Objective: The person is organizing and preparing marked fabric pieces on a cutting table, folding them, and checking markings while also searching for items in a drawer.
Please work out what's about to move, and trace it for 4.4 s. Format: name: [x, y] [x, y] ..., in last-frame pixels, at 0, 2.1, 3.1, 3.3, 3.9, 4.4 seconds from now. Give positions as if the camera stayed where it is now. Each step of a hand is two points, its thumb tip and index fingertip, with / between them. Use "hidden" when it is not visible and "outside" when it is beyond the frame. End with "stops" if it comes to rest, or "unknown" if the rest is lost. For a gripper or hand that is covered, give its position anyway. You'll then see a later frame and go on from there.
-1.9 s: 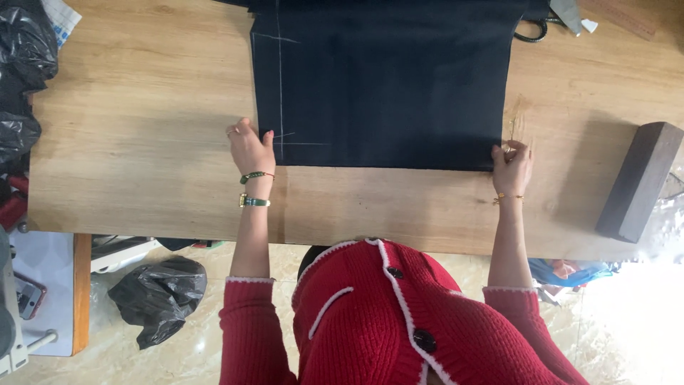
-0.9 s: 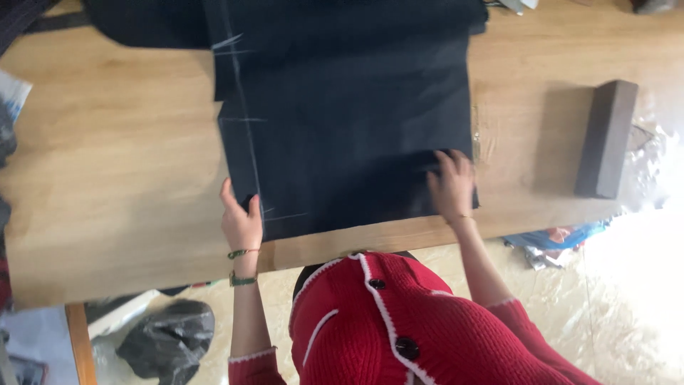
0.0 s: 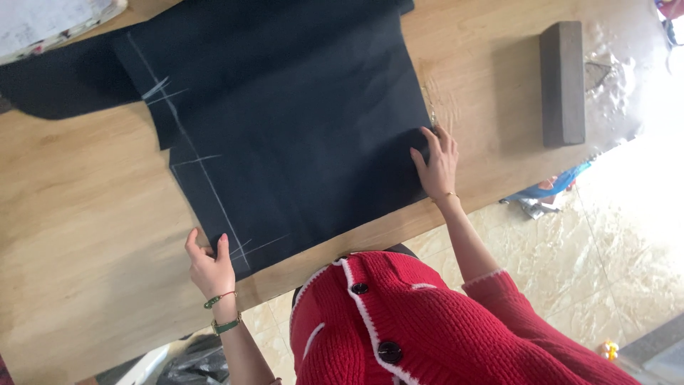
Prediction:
large dark fabric panel with chalk marks: [289, 115] outside [266, 16] stops
dark chalk-marked trouser piece: hidden hidden outside outside [215, 190] [253, 184]
left hand: [222, 238]/[196, 233] [192, 291]/[193, 282] outside outside [208, 231]/[197, 219] [317, 185]/[313, 168]
right hand: [412, 148]/[422, 126] outside [207, 190]/[195, 174] [210, 188]/[201, 172] [346, 171]/[337, 157] [390, 163]/[383, 148]

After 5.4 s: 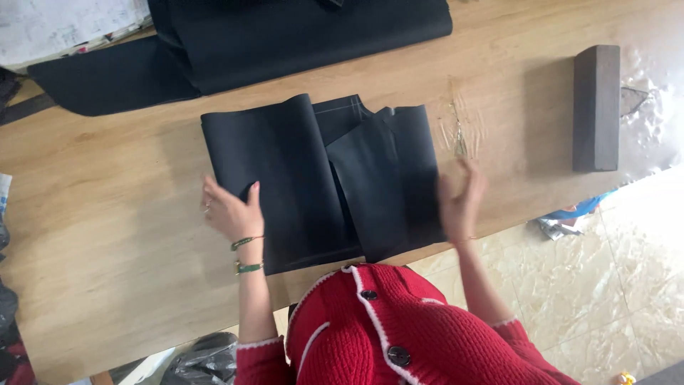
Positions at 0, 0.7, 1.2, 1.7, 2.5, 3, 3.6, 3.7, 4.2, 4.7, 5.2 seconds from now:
dark chalk-marked trouser piece: [321, 182] [274, 192] [269, 194] [246, 200] [250, 208] [240, 213] [233, 212] stops
left hand: [257, 183]/[210, 172] [163, 232]/[135, 238] [266, 210]/[231, 188] [108, 274]/[84, 269] [270, 270]/[268, 266] [208, 268]/[194, 259] [304, 231]/[293, 212] [331, 221]/[324, 201] [341, 215]/[334, 197] [337, 214]/[326, 201] [310, 219]/[304, 208]
right hand: [438, 179]/[459, 157] [481, 138]/[493, 114] [418, 170]/[423, 153] [423, 166]/[425, 157] [431, 215]/[431, 201] [431, 215]/[430, 203] [432, 214]/[438, 197] stops

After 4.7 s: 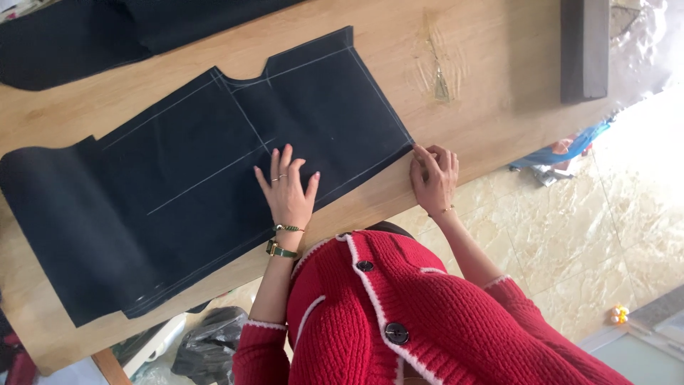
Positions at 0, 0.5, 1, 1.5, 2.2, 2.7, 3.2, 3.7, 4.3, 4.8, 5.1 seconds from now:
dark chalk-marked trouser piece: [212, 180] [212, 180] [212, 180] [212, 180] [212, 180] [212, 180] [212, 180] [215, 179] [179, 189] [202, 189] [229, 166]
left hand: [315, 174]/[302, 161] [288, 182]/[280, 170] [263, 181]/[253, 171] [271, 180]/[262, 169] [276, 183]/[270, 174] [318, 198]/[301, 191] [286, 228]/[270, 222] [57, 308]/[38, 312] [117, 260]/[114, 225] [133, 222]/[115, 216] [207, 224]/[195, 204]
right hand: [413, 160]/[415, 148] [417, 159]/[419, 148] [420, 158]/[420, 150] [441, 160]/[447, 152] [509, 157]/[494, 149] [469, 190]/[446, 192] [407, 125]/[403, 102] [342, 123]/[354, 113] [189, 171]/[185, 136] [224, 180]/[237, 178] [216, 182]/[222, 187]

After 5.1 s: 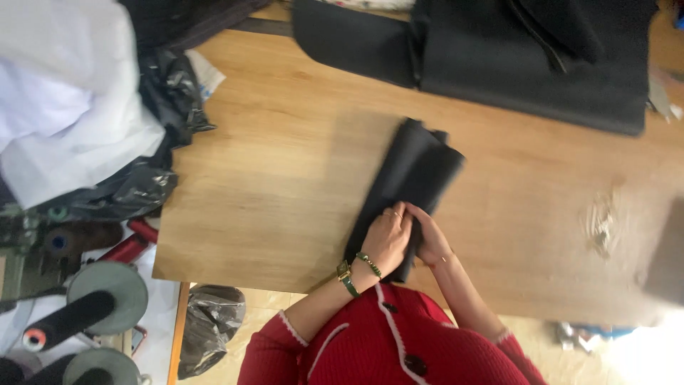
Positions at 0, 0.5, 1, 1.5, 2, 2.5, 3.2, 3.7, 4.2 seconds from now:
dark chalk-marked trouser piece: [406, 192] [531, 67] [537, 86] stops
white fabric piece: [41, 96] [41, 96] [33, 112] [456, 162] [453, 165] [394, 183] [402, 132] [392, 139] [439, 219]
left hand: [405, 237]/[409, 217] [183, 136]/[149, 125] [53, 88]/[36, 68] [385, 243]/[390, 237] [393, 214]/[383, 193] [353, 178]/[379, 182] [311, 169]/[316, 162] [338, 155]/[334, 146] [456, 304]/[463, 295]
right hand: [407, 203]/[399, 207] [560, 122]/[521, 102] [475, 187]/[470, 174] [511, 194]/[507, 181] [513, 192]/[539, 177] [356, 306]/[342, 291] [472, 220]/[489, 210] [444, 216]/[453, 200] [447, 226]/[445, 205]

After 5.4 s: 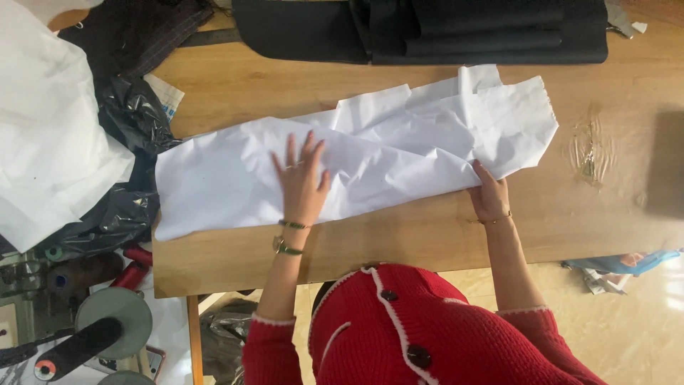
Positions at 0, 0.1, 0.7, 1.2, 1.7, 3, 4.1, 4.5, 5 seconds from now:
white fabric piece: [358, 158] [360, 157] [434, 178] [417, 189] [406, 187] [386, 185] stops
left hand: [323, 171]/[323, 142] [347, 162]/[362, 132] [315, 227]/[310, 223] [309, 215]/[304, 200] [261, 185]/[247, 183] [300, 303]/[298, 297] [250, 312]/[218, 317] [196, 316]/[188, 316] [241, 252]/[222, 242]
right hand: [477, 156]/[484, 149] [485, 159]/[493, 153] [585, 181]/[619, 173] [440, 127]/[443, 110] [416, 103]/[417, 103] [459, 273]/[441, 263] [455, 289]/[448, 272] [408, 275]/[407, 254] [431, 227]/[441, 199]

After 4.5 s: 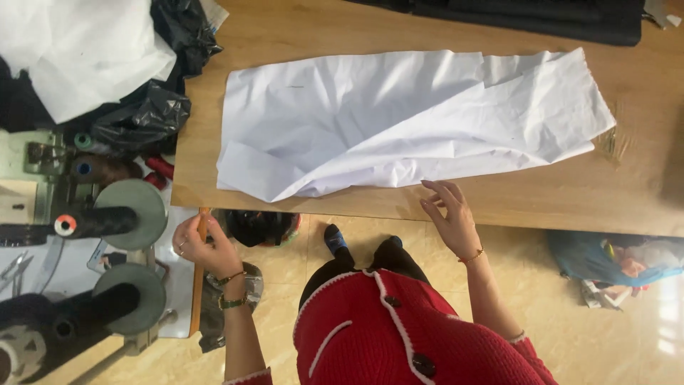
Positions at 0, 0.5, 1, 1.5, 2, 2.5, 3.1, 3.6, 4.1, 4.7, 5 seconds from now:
white fabric piece: [411, 123] [411, 123] [405, 117] [464, 112] [482, 118] [556, 155] [387, 87] [355, 55] [343, 85] [337, 89] [344, 84]
left hand: [211, 216]/[203, 215] [264, 159]/[247, 148] [250, 192]/[243, 197] [332, 194]/[333, 186] [409, 191]/[398, 149] [383, 166]/[379, 160] [238, 18]/[212, 13] outside [434, 130]/[443, 93] [305, 177]/[279, 180] [282, 141]/[284, 151]
right hand: [422, 202]/[423, 184] [450, 163]/[464, 136] [398, 166]/[386, 144] [519, 135]/[516, 118] [448, 184]/[441, 172] outside [598, 150]/[605, 134] [449, 174]/[440, 174] [470, 209]/[451, 211] [492, 36]/[504, 28] [478, 22]/[479, 28]

